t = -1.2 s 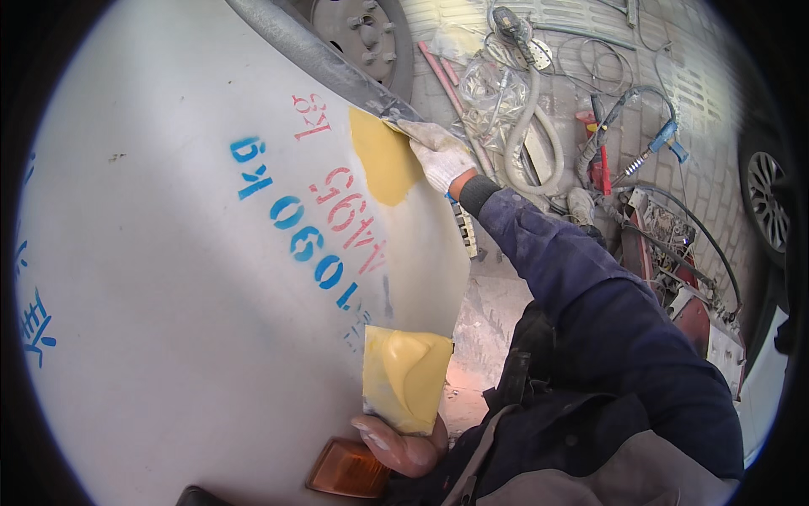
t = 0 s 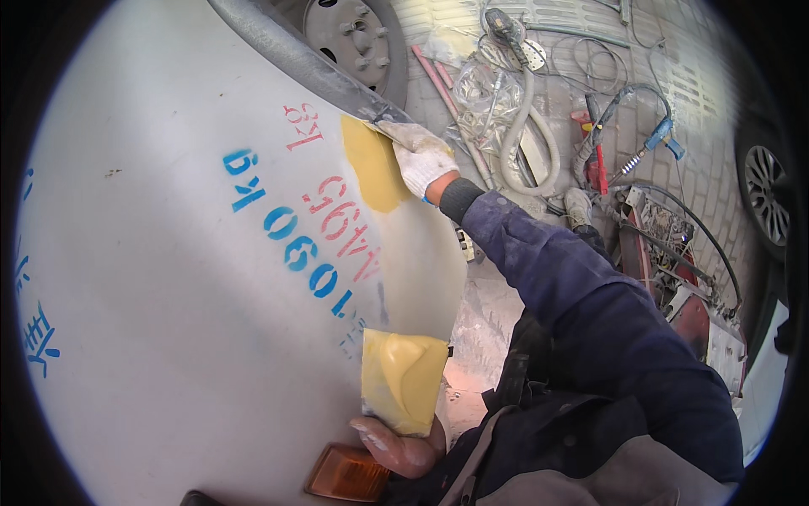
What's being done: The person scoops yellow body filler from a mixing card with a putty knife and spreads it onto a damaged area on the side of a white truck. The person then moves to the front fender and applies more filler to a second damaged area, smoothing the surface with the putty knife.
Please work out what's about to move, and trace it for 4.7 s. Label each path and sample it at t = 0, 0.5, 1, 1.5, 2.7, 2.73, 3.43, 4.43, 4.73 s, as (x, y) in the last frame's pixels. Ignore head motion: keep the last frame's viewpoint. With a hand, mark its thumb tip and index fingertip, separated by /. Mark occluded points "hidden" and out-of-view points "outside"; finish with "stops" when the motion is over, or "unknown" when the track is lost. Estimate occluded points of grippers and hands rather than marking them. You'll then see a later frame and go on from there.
putty knife: (388, 132) (402, 201) (423, 143) (415, 150) (434, 237) (437, 241) (394, 195) (432, 191) (428, 213)
left hand: (346, 423)/(373, 381) (409, 393)/(341, 394) (419, 402)/(352, 406) (425, 403)/(355, 403) (395, 405)/(340, 395) (393, 404)/(348, 392) (420, 396)/(360, 381) (402, 404)/(374, 392) (420, 397)/(360, 393)
right hand: (392, 145)/(384, 130) (416, 215)/(395, 194) (429, 152)/(416, 139) (420, 166)/(409, 148) (440, 235)/(422, 219) (444, 240)/(426, 225) (409, 209)/(383, 189) (435, 206)/(429, 196) (443, 224)/(434, 209)

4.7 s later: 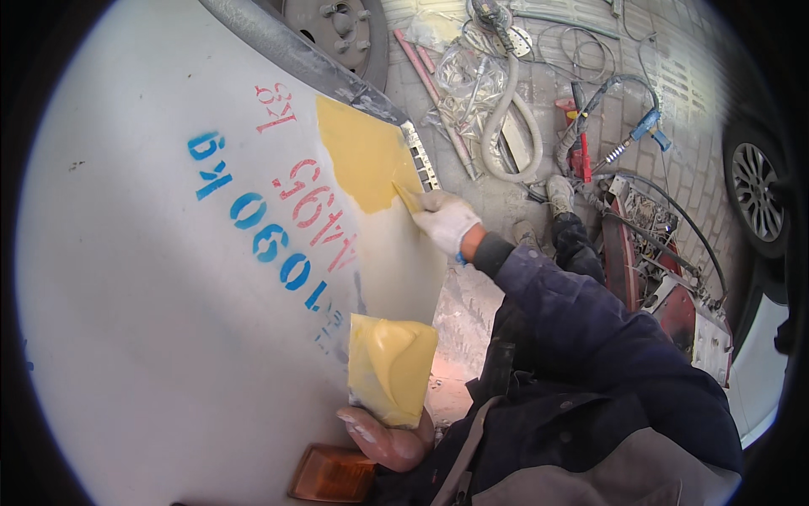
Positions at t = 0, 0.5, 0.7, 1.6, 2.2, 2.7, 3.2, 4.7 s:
mixing card with yellow filler: (391, 368) (396, 368) (395, 365) (450, 367) (382, 421) (395, 434) (400, 423) (420, 415)
putty knife: (407, 199) (419, 173) (410, 162) (500, 407) (464, 221) (434, 197) (421, 204) (426, 205)
left hand: (403, 391)/(339, 390) (420, 390)/(337, 406) (410, 388)/(339, 399) (426, 404)/(412, 426) (398, 446)/(322, 454) (353, 491)/(343, 438) (392, 464)/(355, 434) (421, 462)/(398, 419)
right hand: (422, 210)/(413, 194) (423, 172)/(423, 170) (408, 161)/(409, 162) (513, 430)/(501, 423) (469, 216)/(465, 217) (435, 191)/(432, 194) (419, 203)/(413, 196) (427, 198)/(424, 200)

